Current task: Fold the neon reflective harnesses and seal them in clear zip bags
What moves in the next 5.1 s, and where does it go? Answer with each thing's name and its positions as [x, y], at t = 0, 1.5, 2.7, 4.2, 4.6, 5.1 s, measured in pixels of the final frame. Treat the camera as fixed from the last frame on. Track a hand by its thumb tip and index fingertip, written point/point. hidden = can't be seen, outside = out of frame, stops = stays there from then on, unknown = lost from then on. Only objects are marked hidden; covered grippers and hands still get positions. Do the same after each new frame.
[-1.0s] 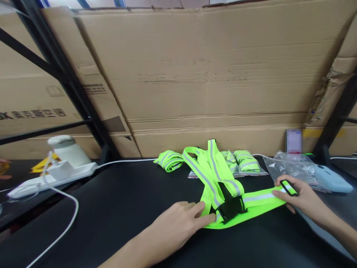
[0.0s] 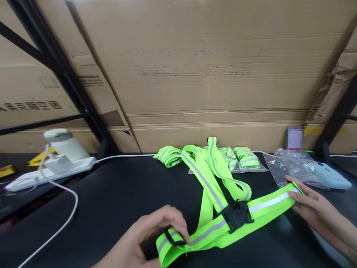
neon green reflective harness: [222, 203] [216, 185] [216, 187] [208, 203] [211, 197] [211, 189]
right hand: [287, 192]/[284, 175] [238, 217]/[222, 193] [250, 240]/[229, 238] [226, 241]/[212, 223] [227, 215]/[221, 204] [228, 199]/[221, 196]

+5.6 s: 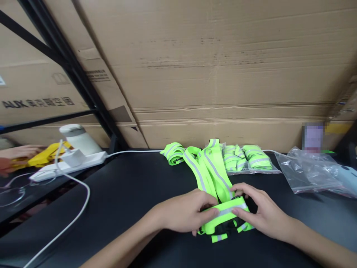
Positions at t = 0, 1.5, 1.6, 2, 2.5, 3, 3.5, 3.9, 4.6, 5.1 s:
neon green reflective harness: [220, 197] [229, 186] [230, 186] [228, 183] [228, 182] [228, 182] [227, 182] [224, 193] [222, 204] [224, 212]
left hand: [223, 213]/[208, 223] [228, 200]/[229, 200] [229, 202]/[228, 204] [235, 221]/[240, 200] [236, 221]/[240, 201] [236, 219]/[240, 198] [236, 215]/[228, 199] [213, 179]/[204, 191] [221, 178]/[217, 164] [235, 179]/[237, 178]
right hand: [233, 211]/[229, 197] [241, 200]/[241, 201] [240, 203]/[240, 203] [255, 185]/[253, 184] [302, 145]/[310, 150] [274, 164]/[275, 164] [237, 215]/[234, 199] [239, 215]/[234, 202] [241, 217]/[231, 201] [240, 225]/[230, 211]

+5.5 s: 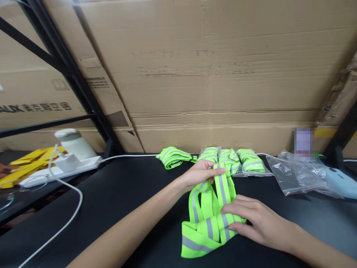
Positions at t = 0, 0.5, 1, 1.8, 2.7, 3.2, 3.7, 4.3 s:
neon green reflective harness: [213, 216] [216, 213] [218, 208] [217, 211] [215, 209] [223, 211] [227, 211] [231, 222]
left hand: [230, 173]/[220, 178] [226, 170]/[212, 173] [226, 175]/[216, 175] [209, 174]/[198, 181] [228, 186]/[221, 182] [234, 195]/[223, 198] [238, 194]/[229, 197] [235, 218]/[234, 191]
right hand: [229, 229]/[220, 217] [231, 211]/[223, 203] [231, 201]/[228, 201] [226, 251]/[220, 205] [226, 229]/[218, 208] [230, 209]/[226, 203] [230, 204]/[234, 192] [232, 197]/[236, 203]

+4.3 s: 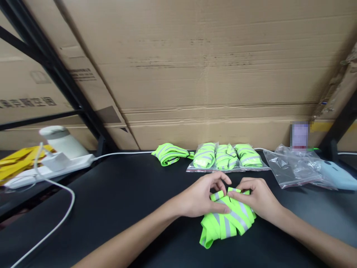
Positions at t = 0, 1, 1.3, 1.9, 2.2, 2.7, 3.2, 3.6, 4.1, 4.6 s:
neon green reflective harness: [228, 217] [233, 199] [230, 198] [227, 195] [230, 195] [224, 230] [226, 230] [225, 227] [238, 190] [241, 176]
clear zip bag: [287, 169] [287, 169] [287, 169] [287, 169] [287, 169] [293, 167] [266, 123] [216, 152] [213, 155] [200, 164]
left hand: [232, 213]/[231, 186] [230, 207]/[231, 194] [224, 211]/[231, 194] [227, 204]/[228, 187] [233, 206]/[233, 186] [294, 199]/[295, 189] [254, 129]/[260, 129] [215, 171]/[217, 172] [217, 176]/[222, 175] [223, 184]/[229, 171]
right hand: [229, 192]/[233, 198] [230, 215]/[230, 187] [230, 209]/[227, 184] [233, 201]/[226, 182] [235, 199]/[228, 188] [234, 228]/[223, 212] [233, 229]/[221, 212] [232, 227]/[221, 209] [246, 189]/[238, 178] [250, 175]/[242, 166]

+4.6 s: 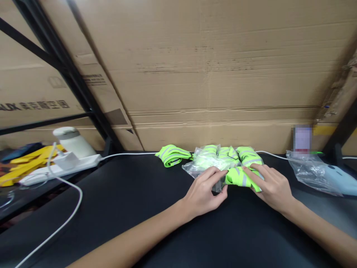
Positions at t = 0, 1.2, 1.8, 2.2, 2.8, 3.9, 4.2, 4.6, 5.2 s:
neon green reflective harness: [242, 178] [234, 187] [232, 190] [232, 196] [233, 196] [202, 195] [200, 193] [204, 191] [206, 187]
clear zip bag: [202, 165] [194, 185] [198, 192] [206, 195] [205, 194] [202, 195] [200, 193] [206, 194] [209, 192]
left hand: [225, 186]/[230, 173] [230, 208]/[224, 167] [237, 213]/[230, 173] [245, 227]/[237, 179] [237, 226]/[234, 181] [242, 227]/[235, 185] [241, 223]/[239, 179] [244, 241]/[251, 192] [241, 229]/[235, 205]
right hand: [251, 177]/[244, 168] [248, 184]/[236, 178] [240, 188]/[231, 181] [238, 192]/[229, 187] [239, 205]/[230, 191] [234, 205]/[226, 204] [237, 207]/[225, 209] [244, 208]/[237, 213] [239, 195]/[228, 177]

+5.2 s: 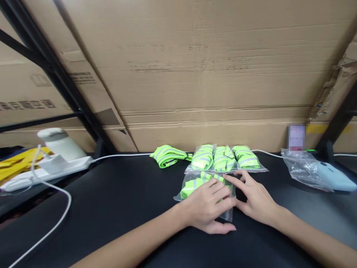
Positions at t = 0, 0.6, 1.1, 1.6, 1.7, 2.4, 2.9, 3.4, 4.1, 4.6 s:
neon green reflective harness: [202, 188] [220, 164] [225, 170] [225, 165] [225, 165] [226, 164] [226, 166] stops
clear zip bag: [205, 192] [221, 167] [226, 173] [225, 168] stops
left hand: [237, 228]/[231, 205] [221, 193]/[220, 196] [224, 190]/[224, 182] [216, 179]/[217, 176] [216, 179]/[216, 176] [218, 184]/[221, 177] [210, 182]/[214, 180] [209, 179]/[212, 180] [213, 182]/[219, 183] [213, 184]/[215, 184]
right hand: [235, 194]/[224, 177] [242, 185]/[242, 191] [236, 189]/[230, 176] [238, 186]/[233, 172] [239, 185]/[232, 176] [244, 181]/[238, 172] [247, 181]/[242, 179] [251, 180]/[245, 180] [247, 183]/[241, 181] [248, 183]/[241, 185]

